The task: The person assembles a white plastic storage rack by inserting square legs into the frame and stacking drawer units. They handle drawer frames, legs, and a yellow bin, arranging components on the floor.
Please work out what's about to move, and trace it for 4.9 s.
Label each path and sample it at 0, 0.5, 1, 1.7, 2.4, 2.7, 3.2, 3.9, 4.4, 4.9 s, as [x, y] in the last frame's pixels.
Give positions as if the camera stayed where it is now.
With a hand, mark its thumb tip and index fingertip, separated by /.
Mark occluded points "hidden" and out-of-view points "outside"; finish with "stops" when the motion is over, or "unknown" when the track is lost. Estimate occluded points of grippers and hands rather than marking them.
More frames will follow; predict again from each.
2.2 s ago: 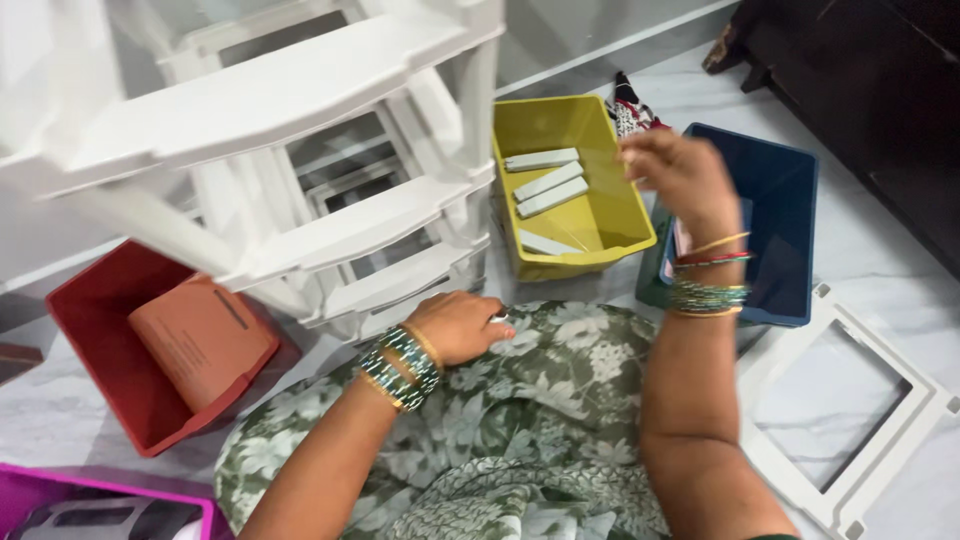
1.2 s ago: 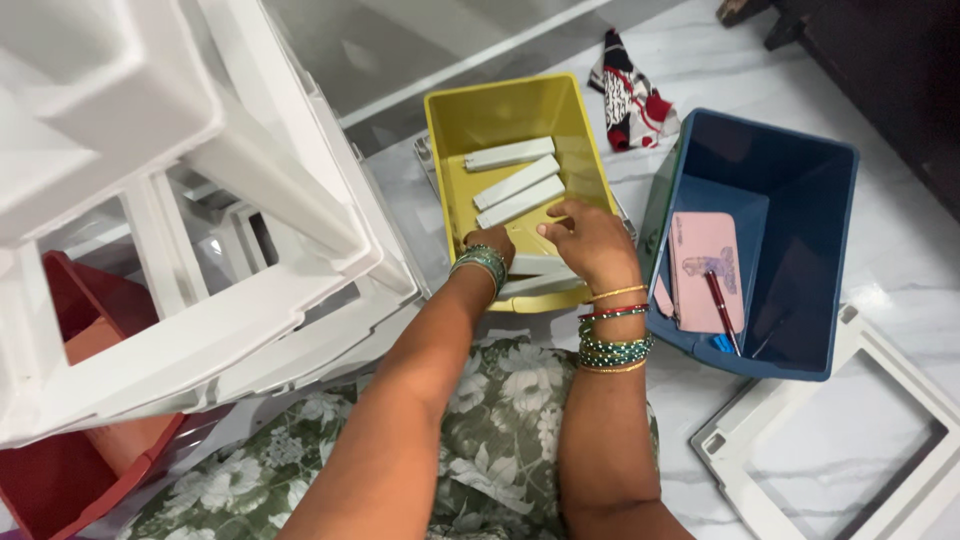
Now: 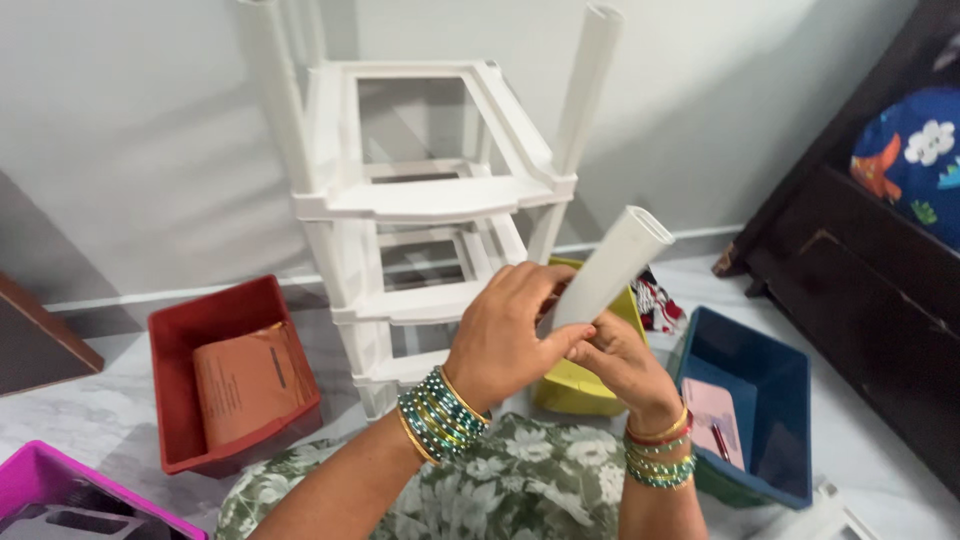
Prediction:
white square plastic leg: [603, 276] [688, 56] [601, 55] [537, 21] [495, 23] [488, 28] [495, 43] [494, 51] [493, 57] [498, 47]
left hand: [585, 333]/[570, 276] [485, 223]/[464, 173] [473, 260]/[468, 213] [481, 39]/[481, 37] [496, 60]/[479, 47] [493, 53]/[471, 35] [496, 66]/[473, 48] [489, 70]/[479, 71] [478, 54]/[464, 49] [481, 61]/[462, 51]
right hand: [570, 345]/[555, 318] [645, 89]/[656, 64] [588, 89]/[591, 84] [514, 70]/[513, 63] [491, 72]/[492, 78] [487, 71]/[483, 68] [477, 85]/[483, 77] [489, 72]/[492, 61] [509, 89]/[493, 80] [488, 49]/[483, 52]

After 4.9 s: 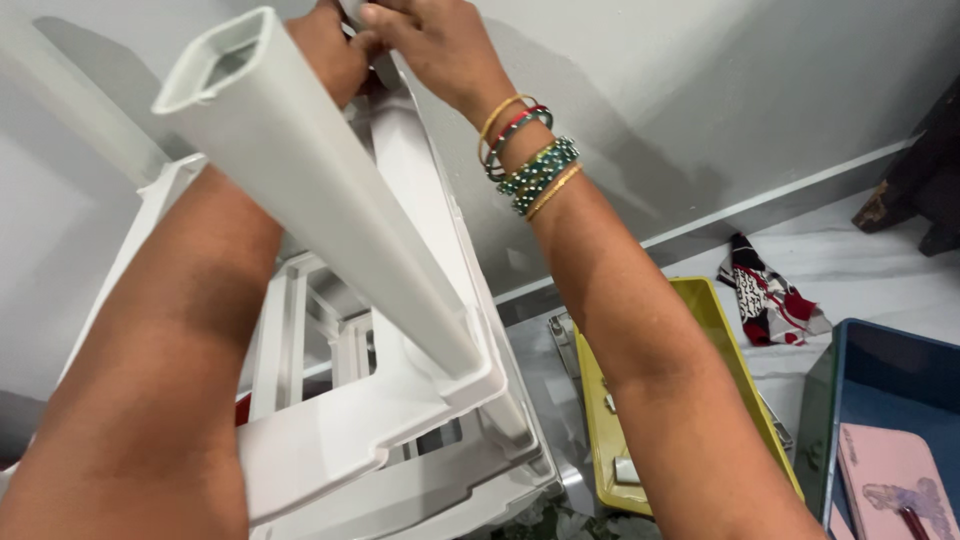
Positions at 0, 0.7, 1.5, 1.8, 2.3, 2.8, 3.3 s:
white square plastic leg: [360, 15] outside outside outside outside outside [391, 3]
left hand: [382, 33]/[353, 25] [385, 54]/[373, 45] [387, 64]/[384, 57] [384, 69]/[385, 54] [398, 90]/[374, 54] [405, 81]/[389, 61] [403, 85]/[388, 68]
right hand: [375, 13]/[378, 19] [352, 36]/[365, 38] [381, 28]/outside outside outside [377, 18]/outside [372, 26]/outside

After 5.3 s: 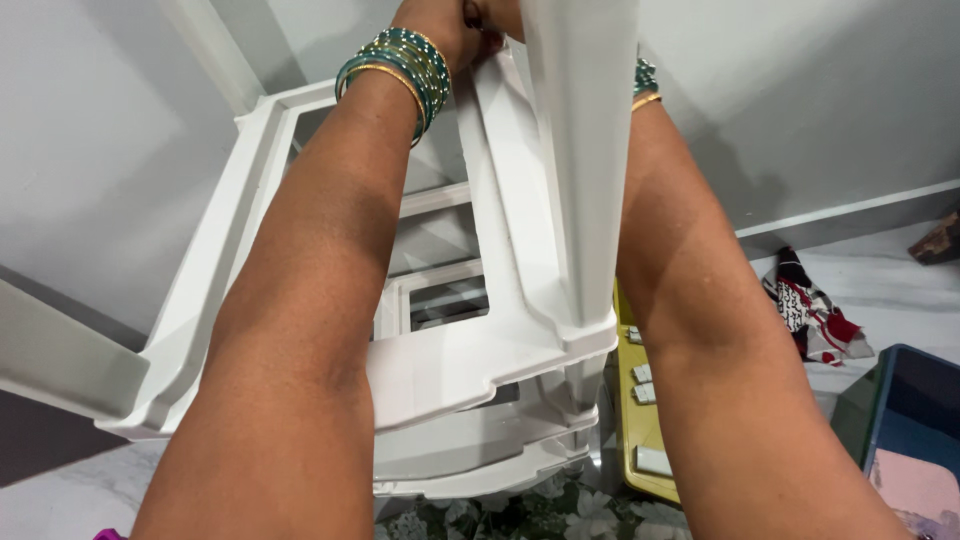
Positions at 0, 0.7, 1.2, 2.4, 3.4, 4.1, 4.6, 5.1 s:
white square plastic leg: hidden outside outside outside outside outside outside [501, 29]
left hand: [484, 37]/[491, 29] [489, 23]/[469, 8] [487, 19]/[492, 8] [475, 28]/[474, 23] [488, 52]/outside [502, 53]/[483, 28] [498, 52]/[485, 30] [498, 56]/[496, 31]
right hand: [489, 1]/[502, 7] outside outside outside outside [497, 3]/outside [490, 1]/outside [513, 39]/[517, 20]

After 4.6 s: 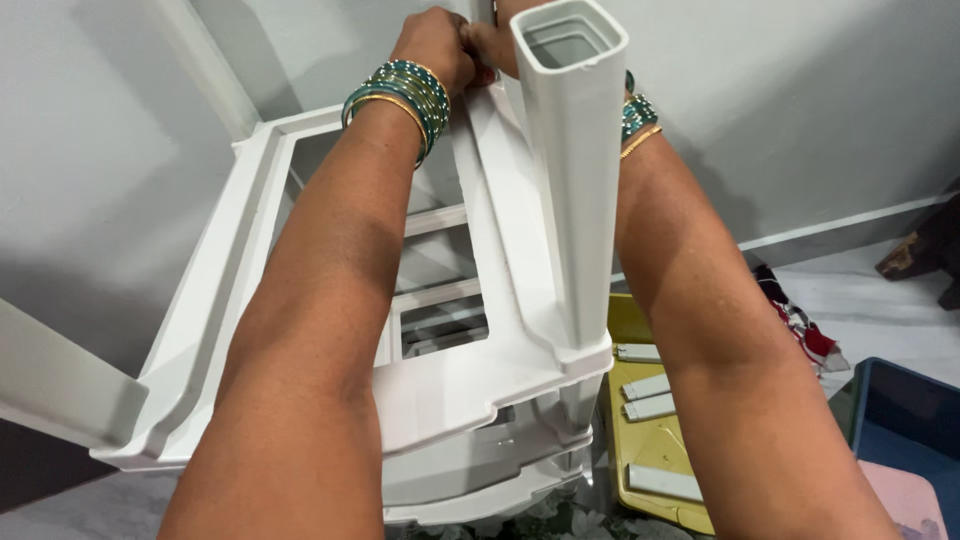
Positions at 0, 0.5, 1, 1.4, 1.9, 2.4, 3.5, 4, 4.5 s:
white square plastic leg: [482, 10] [488, 50] [481, 59] [478, 48] [476, 35] [473, 21] hidden outside outside
left hand: [486, 72]/[473, 50] [486, 76]/[484, 52] [478, 82]/[468, 61] [465, 72]/[458, 73] [469, 59]/[460, 67] [480, 88]/[459, 54] [473, 79]/[466, 57] [490, 78]/[463, 57] [525, 89]/[502, 69]
right hand: [478, 23]/[481, 3] [500, 59]/[503, 41] [523, 72]/[526, 54] [521, 74]/[523, 55] [502, 69]/[505, 48] [494, 54]/[495, 33] [487, 46]/[493, 17] [479, 43]/[484, 21] [659, 177]/[642, 158]

